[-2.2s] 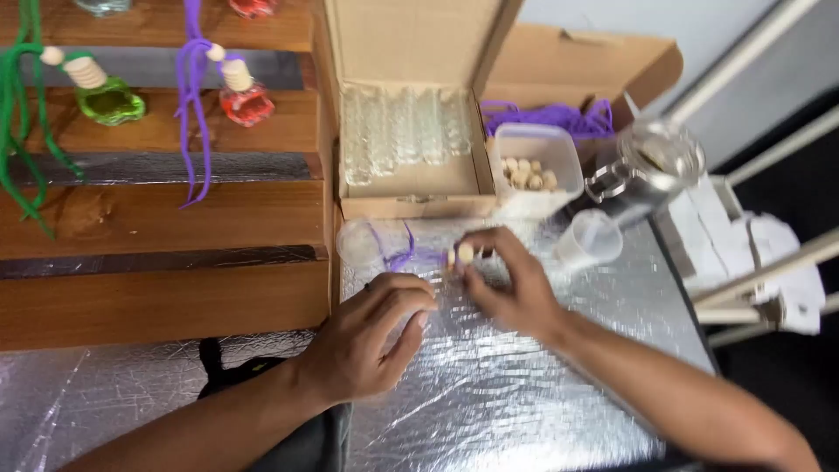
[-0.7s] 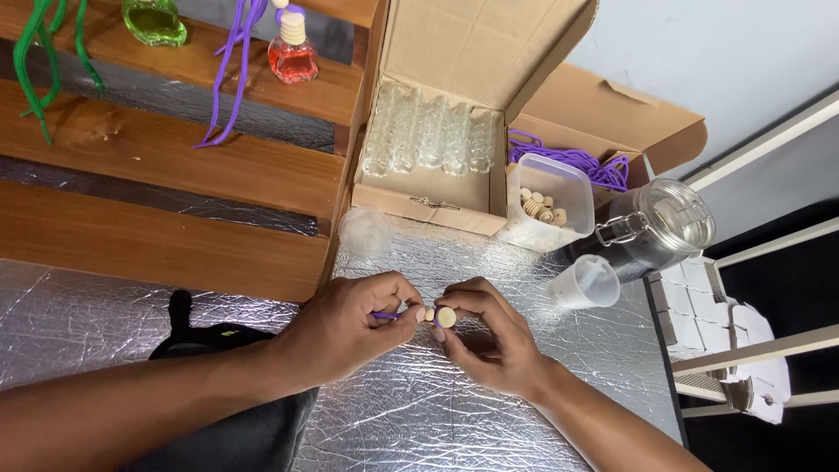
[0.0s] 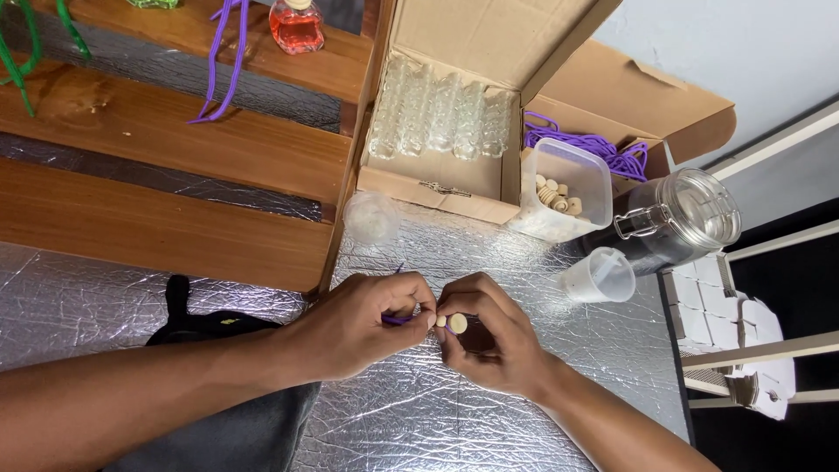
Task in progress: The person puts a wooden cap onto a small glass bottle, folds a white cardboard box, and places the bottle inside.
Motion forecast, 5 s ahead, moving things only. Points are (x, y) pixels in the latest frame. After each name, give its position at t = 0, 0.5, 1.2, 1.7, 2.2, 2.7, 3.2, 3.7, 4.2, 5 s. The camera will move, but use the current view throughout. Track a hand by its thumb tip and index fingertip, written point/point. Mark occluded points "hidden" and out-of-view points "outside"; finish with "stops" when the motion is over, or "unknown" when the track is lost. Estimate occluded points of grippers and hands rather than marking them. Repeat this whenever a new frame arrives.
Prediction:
small amber glass bottle with wooden cap and purple cord: (454, 325) (456, 327) (459, 290) (507, 254) (471, 274) (454, 304) (438, 284) (435, 276) (435, 282) (437, 294)
left hand: (435, 328)/(425, 336) (436, 321)/(422, 333) (428, 292)/(426, 297) (435, 337)/(436, 342) (421, 316)/(427, 316) (430, 314)/(434, 311) (424, 301)/(421, 312) (424, 299)/(426, 305) (424, 314)/(422, 310) (438, 321)/(413, 282)
right hand: (440, 333)/(441, 314) (437, 329)/(440, 316) (453, 301)/(457, 274) (500, 261)/(510, 238) (465, 286)/(469, 261) (447, 316)/(446, 288) (438, 298)/(437, 262) (434, 313)/(434, 304) (447, 311)/(451, 315) (433, 312)/(432, 281)

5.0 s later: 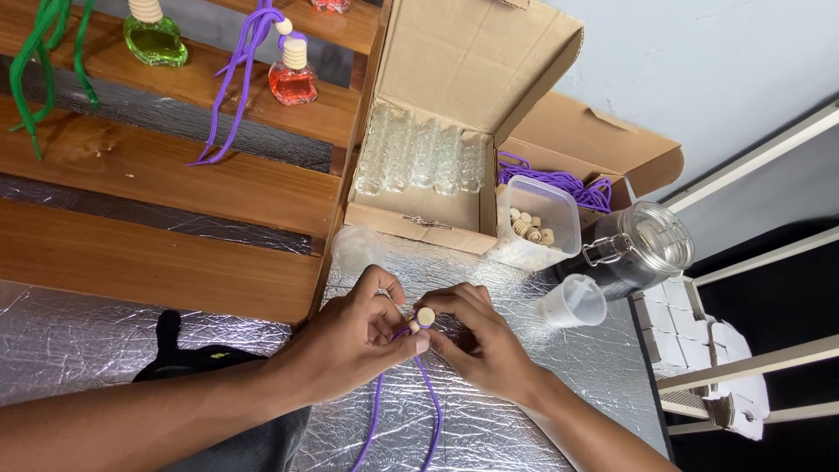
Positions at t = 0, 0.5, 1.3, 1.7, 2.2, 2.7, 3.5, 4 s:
small amber glass bottle with wooden cap and purple cord: (423, 321) (459, 272) (453, 277) (452, 270) (452, 271) (449, 272) (455, 263) (455, 260)
left hand: (425, 347)/(401, 310) (407, 328)/(401, 301) (415, 377)/(428, 372) (406, 424)/(411, 434) (403, 420)/(413, 437) (399, 414)/(410, 434) stops
right hand: (420, 339)/(418, 309) (457, 285)/(464, 261) (454, 291)/(462, 266) (460, 289)/(462, 266) (464, 285)/(470, 257) (440, 331)/(425, 327) (460, 277)/(463, 260) (462, 275)/(467, 253)

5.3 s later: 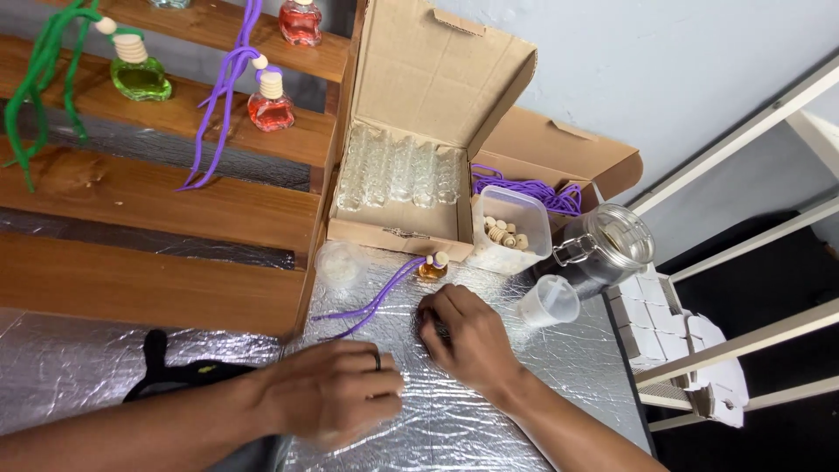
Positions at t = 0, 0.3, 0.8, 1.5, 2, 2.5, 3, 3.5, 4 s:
small amber glass bottle with wooden cap and purple cord: (434, 267) (434, 267) (440, 264) (440, 289) (438, 302) (436, 314) (435, 325) stops
small white folding cardboard box with brown inside: hidden hidden hidden hidden hidden hidden (733, 373) (754, 362) (811, 438)
left hand: (387, 388)/(367, 410) (384, 392)/(384, 396) (432, 299)/(448, 282) (439, 304)/(449, 284) (455, 302)/(461, 295) (493, 350)/(487, 336) (705, 461)/outside (739, 418)/(723, 417) (740, 421)/(772, 394)
right hand: (424, 315)/(424, 317) (433, 322)/(428, 318) (460, 380)/(446, 358) (472, 369)/(455, 349) (498, 397)/(478, 376) outside/(621, 443) (764, 411)/(764, 419) (774, 398)/(784, 404) (828, 468)/(838, 468)

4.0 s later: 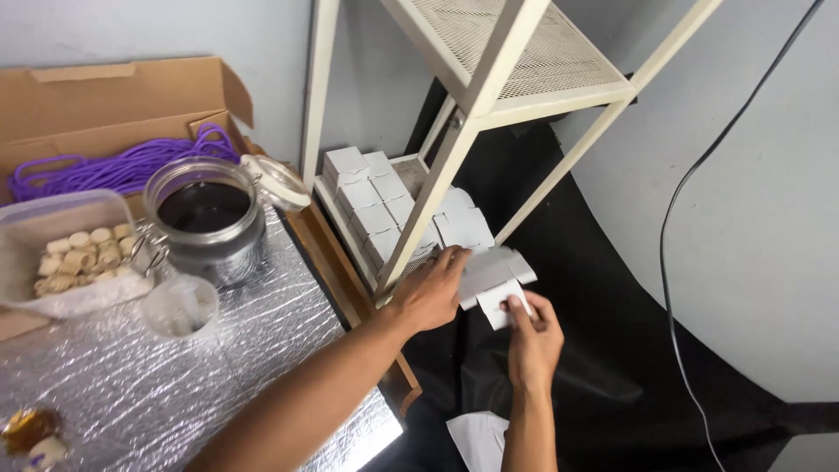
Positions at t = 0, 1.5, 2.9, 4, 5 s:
small amber glass bottle with wooden cap and purple cord: (34, 435) (40, 460) outside stops
small white folding cardboard box with brown inside: (496, 281) outside outside outside outside
left hand: (450, 295)/(467, 256) outside outside outside outside
right hand: (510, 299)/(519, 292) outside/(158, 454) outside outside outside

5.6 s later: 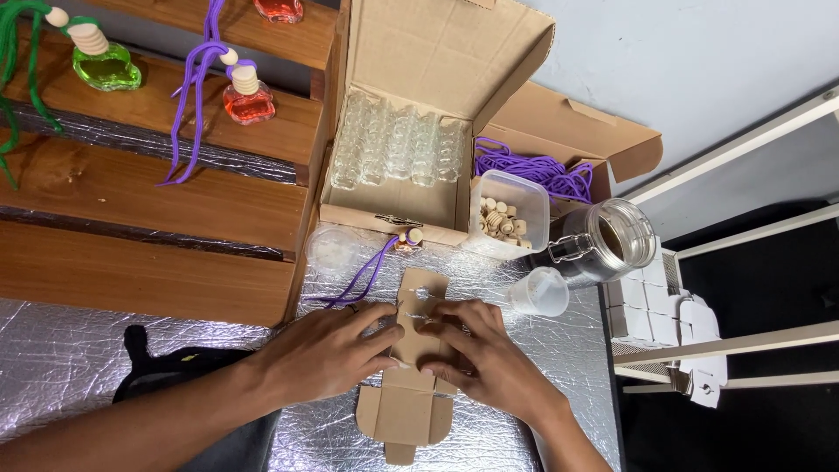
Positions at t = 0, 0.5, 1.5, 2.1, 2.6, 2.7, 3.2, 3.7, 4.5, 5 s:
left hand: (391, 364)/(394, 338) (393, 360)/(394, 336) (393, 367)/(400, 310) (392, 366)/(399, 311) (393, 368)/(398, 310) (393, 368)/(397, 311) (393, 367)/(396, 310) (392, 368)/(396, 312) (391, 368)/(395, 311) (389, 363)/(398, 305)
right hand: (426, 377)/(418, 342) (427, 377)/(418, 346) (425, 378)/(417, 340) (468, 351)/(465, 350) (449, 353)/(456, 347) (444, 354)/(445, 342) (442, 393)/(437, 345) (436, 376)/(445, 349) (433, 375)/(449, 350) (436, 378)/(448, 313)

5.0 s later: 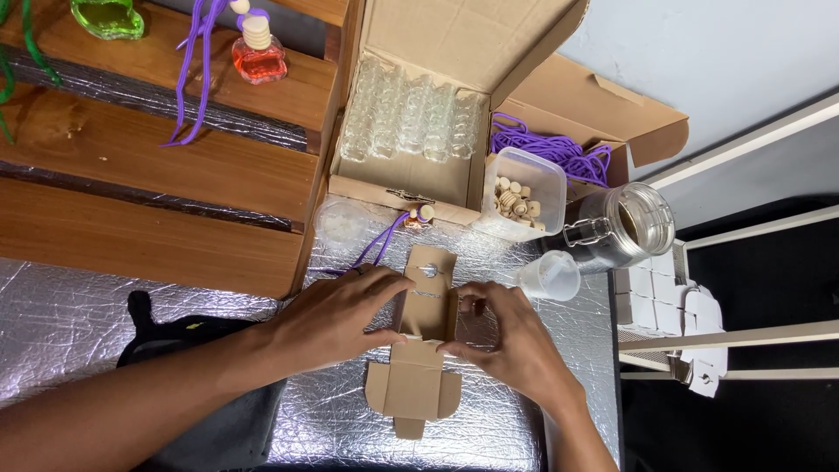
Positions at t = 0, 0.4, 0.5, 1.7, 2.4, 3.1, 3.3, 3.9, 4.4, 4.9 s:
small white folding cardboard box with brown inside: (422, 336) (421, 336) (421, 337) (420, 336) (420, 336) (421, 336) (421, 336) (422, 337) (440, 333) (441, 335)
left hand: (397, 340)/(408, 283) (398, 342)/(407, 283) (398, 342)/(407, 282) (396, 332)/(412, 277) (397, 330)/(408, 274) (396, 332)/(417, 279) (398, 329)/(416, 293) (401, 331)/(417, 287) (401, 349)/(424, 286) (400, 357)/(425, 294)
right hand: (444, 357)/(459, 293) (441, 360)/(452, 295) (442, 360)/(452, 294) (443, 354)/(465, 282) (444, 352)/(457, 286) (443, 348)/(455, 284) (442, 350)/(449, 303) (436, 362)/(443, 291) (422, 378)/(431, 310) (420, 374)/(429, 302)

